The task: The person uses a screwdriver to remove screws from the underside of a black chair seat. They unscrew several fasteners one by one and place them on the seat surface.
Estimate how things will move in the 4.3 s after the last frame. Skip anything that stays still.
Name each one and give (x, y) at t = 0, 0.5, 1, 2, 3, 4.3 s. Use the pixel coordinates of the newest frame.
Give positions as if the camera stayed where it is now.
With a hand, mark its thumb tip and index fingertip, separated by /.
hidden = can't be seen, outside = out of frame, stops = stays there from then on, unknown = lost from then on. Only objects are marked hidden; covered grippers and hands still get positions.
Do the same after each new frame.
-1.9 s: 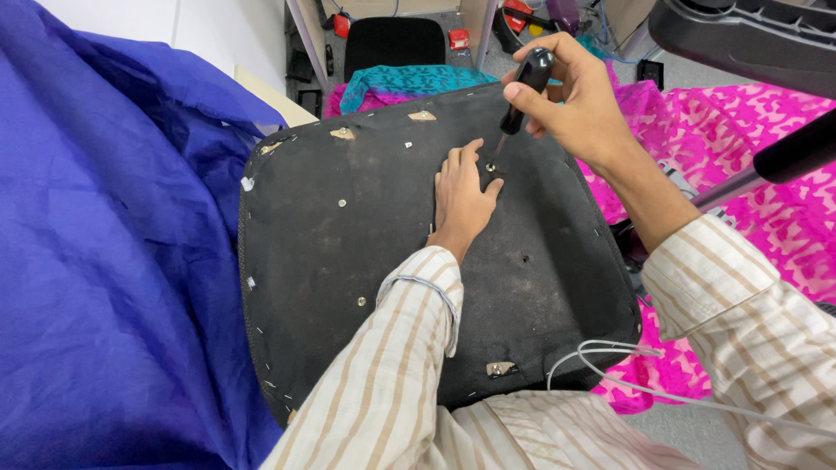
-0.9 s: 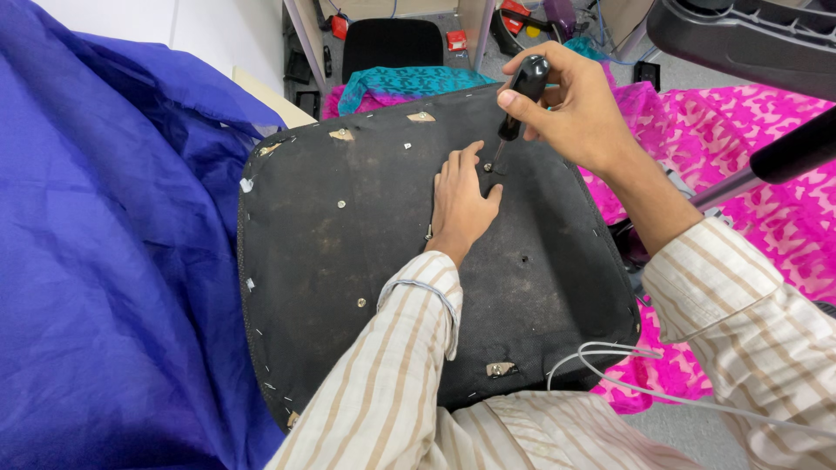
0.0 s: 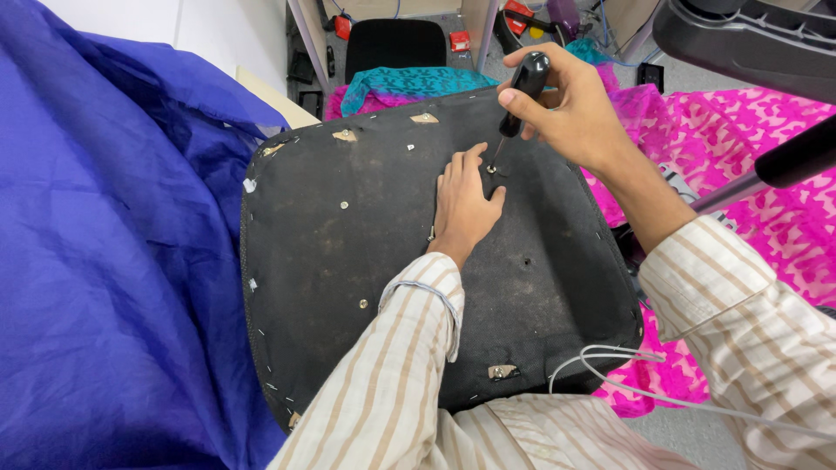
black-handled screwdriver: (516, 110) (514, 109) (517, 102) (516, 103) (520, 100) (526, 94)
right hand: (502, 99)/(511, 66) (496, 123)/(499, 105) (497, 115)/(500, 97) (500, 111)/(503, 93) (504, 108)/(503, 105) (513, 97)/(511, 95)

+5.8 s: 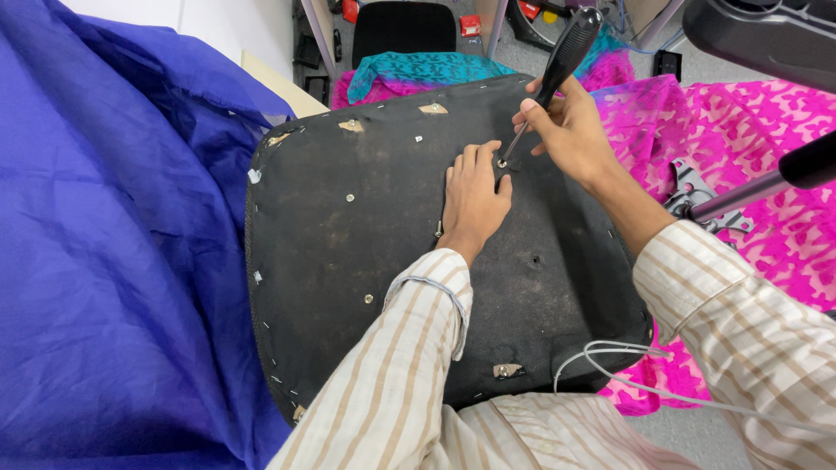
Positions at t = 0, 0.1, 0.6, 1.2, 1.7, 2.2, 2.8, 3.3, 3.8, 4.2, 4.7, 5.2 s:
right hand: (526, 105)/(533, 91) (525, 105)/(534, 89) (528, 103)/(535, 87) (525, 110)/(533, 95) (521, 122)/(529, 102) (521, 111)/(527, 95) (513, 116)/(519, 95) (520, 115)/(523, 96) stops

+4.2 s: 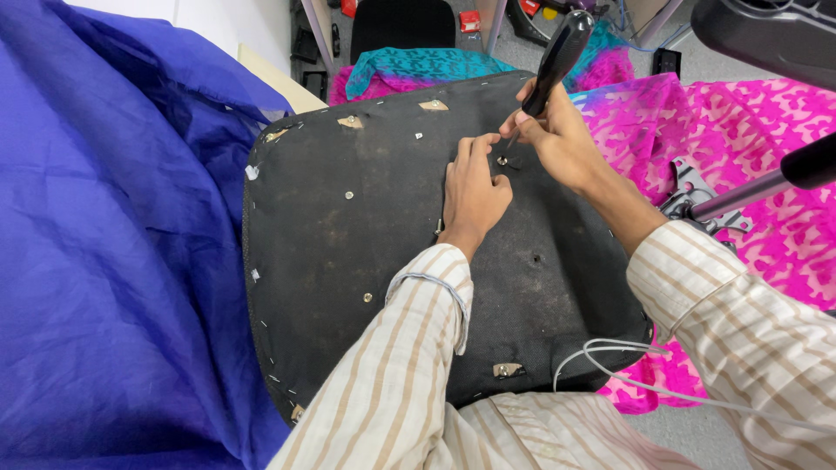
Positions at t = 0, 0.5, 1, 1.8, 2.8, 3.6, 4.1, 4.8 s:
black-handled screwdriver: (542, 87) (542, 87) (539, 89) (541, 87) (538, 91) (527, 95) stops
right hand: (520, 114)/(522, 97) (521, 115)/(523, 97) (519, 117)/(519, 98) (521, 115)/(523, 96) (519, 120)/(519, 97) (515, 100)/(515, 83) stops

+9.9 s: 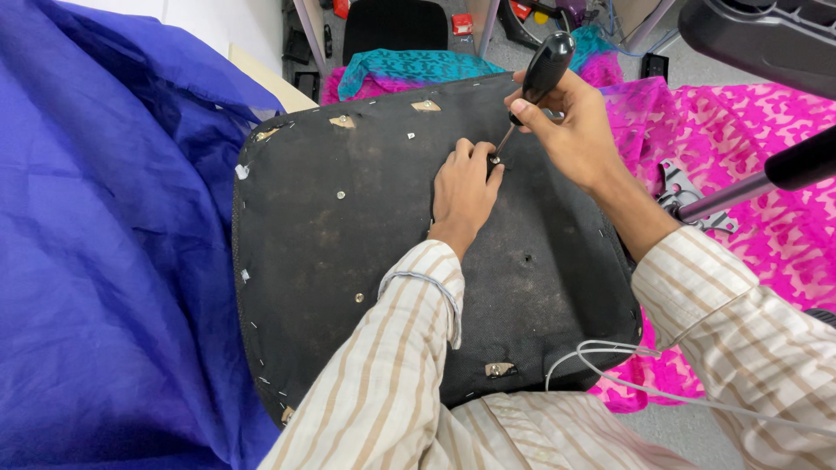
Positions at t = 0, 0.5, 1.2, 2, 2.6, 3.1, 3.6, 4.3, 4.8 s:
small silver screw: (494, 159) (493, 159) (493, 159) (493, 159) (497, 164) (497, 171) (498, 177) stops
left hand: (501, 166)/(490, 153) (496, 162)/(489, 157) (496, 161)/(490, 156) (496, 161)/(490, 154) (502, 129)/(492, 84) (555, 106)/(523, 80) (544, 114)/(519, 88) (548, 101)/(539, 54) (556, 102)/(523, 81)
right hand: (517, 105)/(519, 81) (517, 103)/(519, 77) (518, 99)/(539, 42) (516, 103)/(533, 44) (531, 60)/(560, 22) (536, 55)/(560, 8) (532, 67)/(545, 35) (543, 58)/(540, 29) (526, 62)/(552, 31)

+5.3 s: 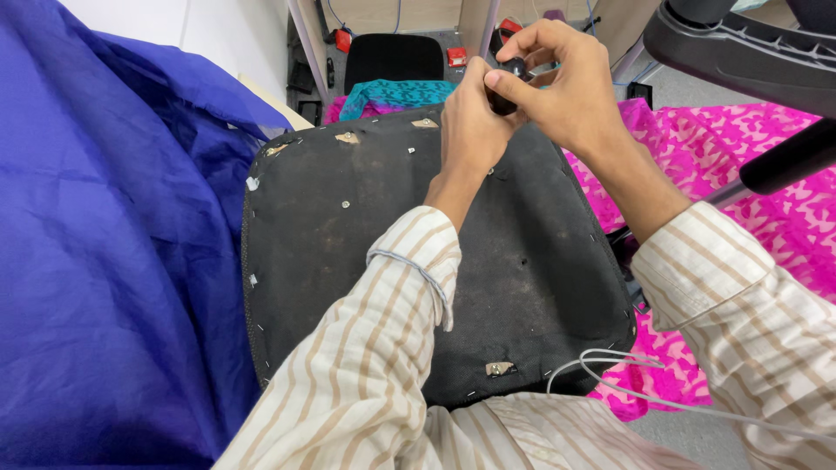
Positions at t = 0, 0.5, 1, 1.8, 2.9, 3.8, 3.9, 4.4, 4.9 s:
black-handled screwdriver: (502, 107) (512, 111) (515, 109) (509, 108) (492, 111) (493, 111) (491, 112) (453, 139) (426, 158)
left hand: (529, 106)/(493, 87) (539, 117)/(506, 97) (534, 116)/(525, 89) (528, 124)/(505, 100) (527, 121)/(504, 104) (529, 118)/(506, 96) (529, 118)/(505, 100) (486, 142)/(464, 120) (459, 166)/(433, 129)
right hand: (495, 81)/(510, 57) (499, 79)/(522, 49) (510, 77)/(533, 56) (517, 73)/(513, 43) (511, 79)/(507, 50) (515, 84)/(513, 53) (514, 85)/(512, 54) (502, 107)/(491, 83) (449, 164)/(443, 112)

